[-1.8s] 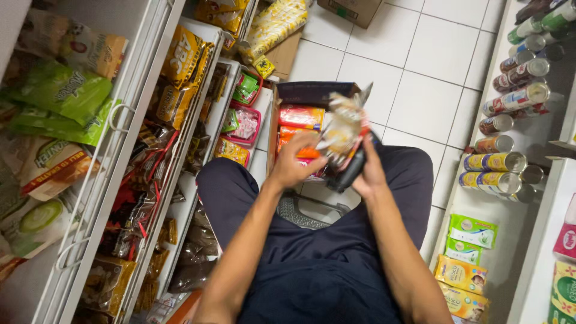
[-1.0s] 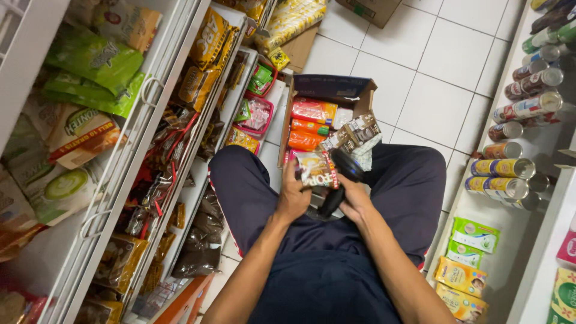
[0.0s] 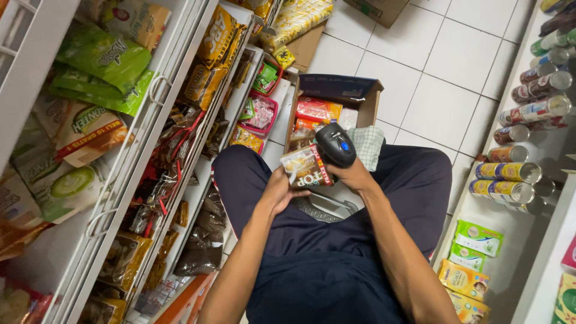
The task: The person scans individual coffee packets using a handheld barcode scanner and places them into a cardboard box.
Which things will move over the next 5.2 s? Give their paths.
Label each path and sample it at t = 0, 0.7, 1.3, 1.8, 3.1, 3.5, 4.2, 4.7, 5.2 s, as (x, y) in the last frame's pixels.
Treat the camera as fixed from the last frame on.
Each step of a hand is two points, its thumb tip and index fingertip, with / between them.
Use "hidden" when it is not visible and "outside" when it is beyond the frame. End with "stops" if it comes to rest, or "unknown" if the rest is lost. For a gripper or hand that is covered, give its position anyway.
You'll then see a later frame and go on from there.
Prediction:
black handheld barcode scanner: (336, 146) (351, 144) (348, 150) (345, 164) (356, 148) (348, 163) (328, 179) (376, 153) (369, 154)
strip of brown TOP coffee packets: (308, 162) (321, 165) (318, 153) (316, 147) (327, 164) (321, 144) (325, 142) (330, 160) (324, 148)
left hand: (296, 167)/(301, 155) (313, 174)/(309, 149) (317, 162)/(317, 150) (322, 168)/(313, 141) (313, 157)/(320, 151) (310, 154)/(316, 150) (317, 156)/(322, 155) (328, 173)/(329, 171) (320, 161)/(317, 154)
right hand: (325, 167)/(326, 150) (330, 159)/(335, 145) (330, 164)/(336, 153) (334, 179)/(341, 179) (336, 165)/(340, 152) (332, 175)/(338, 177) (314, 191)/(323, 186) (352, 164)/(360, 155) (351, 159)/(353, 160)

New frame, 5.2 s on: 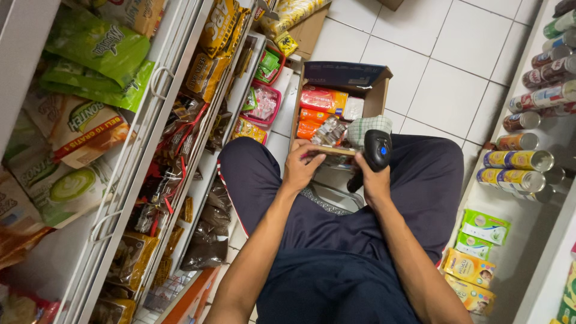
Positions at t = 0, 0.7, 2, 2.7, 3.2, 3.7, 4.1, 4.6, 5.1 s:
black handheld barcode scanner: (376, 150) (371, 147) (336, 182) (340, 179) (336, 173) (356, 163) (374, 155) (369, 160) (384, 148)
strip of brown TOP coffee packets: (329, 144) (334, 150) (315, 140) (317, 135) (322, 131) (325, 133) (340, 148) (335, 155) (353, 158)
left hand: (325, 157)/(322, 150) (300, 141)/(320, 154) (306, 141)/(307, 129) (316, 146)/(316, 135) (325, 153)/(327, 149) (323, 155)/(325, 150) (331, 165)/(334, 156) (327, 160)/(322, 153) (336, 177)/(334, 159)
right hand: (357, 156)/(359, 156) (347, 163)/(354, 153) (327, 200)/(333, 192) (329, 195)/(335, 189) (323, 188)/(329, 186) (337, 174)/(341, 172) (349, 167)/(357, 159) (359, 156)/(354, 158) (365, 159)/(366, 152)

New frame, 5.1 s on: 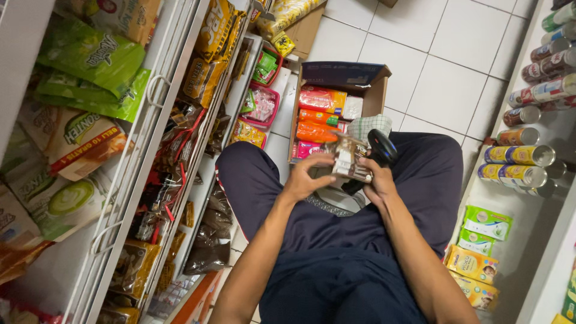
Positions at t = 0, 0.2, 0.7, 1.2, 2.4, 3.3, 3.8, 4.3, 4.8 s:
black handheld barcode scanner: (381, 148) (385, 146) (370, 150) (369, 150) (333, 179) (339, 168) (342, 169) (353, 163) (362, 149)
strip of brown TOP coffee packets: (349, 158) (348, 146) (329, 157) (333, 161) (297, 135) (316, 130) (318, 132) (320, 152) (321, 165)
left hand: (333, 179)/(331, 160) (320, 160)/(317, 140) (318, 151)/(316, 138) (331, 166)/(323, 142) (300, 140)/(280, 127) (324, 152)/(306, 128) (326, 154)/(312, 130) (325, 159)/(315, 139) (319, 164)/(313, 149)
right hand: (362, 159)/(363, 152) (361, 162)/(362, 152) (346, 163)/(351, 152) (346, 160)/(350, 154) (327, 198)/(329, 185) (325, 184)/(329, 183) (329, 185)/(332, 178) (336, 175)/(340, 169) (352, 153)/(369, 152)

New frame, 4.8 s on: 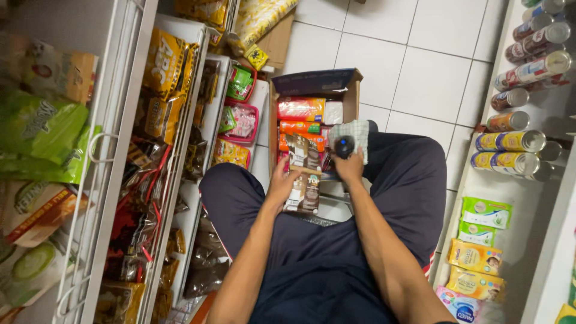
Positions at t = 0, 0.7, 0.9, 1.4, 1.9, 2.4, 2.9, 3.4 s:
black handheld barcode scanner: (344, 147) (300, 178) (301, 186) (376, 133) (368, 138) (358, 140) (313, 204) outside
strip of brown TOP coffee packets: (303, 171) (282, 148) (278, 149) (303, 172) (304, 172) (289, 170) (267, 236) outside
green and white checkered cloth: (353, 135) (298, 157) (293, 165) (349, 140) (347, 146) (342, 137) (345, 157) (345, 157)
left hand: (300, 171)/(293, 155) (285, 169)/(283, 149) (282, 163)/(282, 151) (296, 168)/(303, 162) (298, 168)/(302, 161) (282, 169)/(284, 157) (256, 259)/(247, 228) outside
right hand: (335, 152)/(351, 148) (299, 196)/(299, 183) (301, 205)/(303, 191) (358, 140)/(367, 139) (360, 151)/(372, 146) (341, 152)/(348, 151) (290, 230)/(293, 205) outside

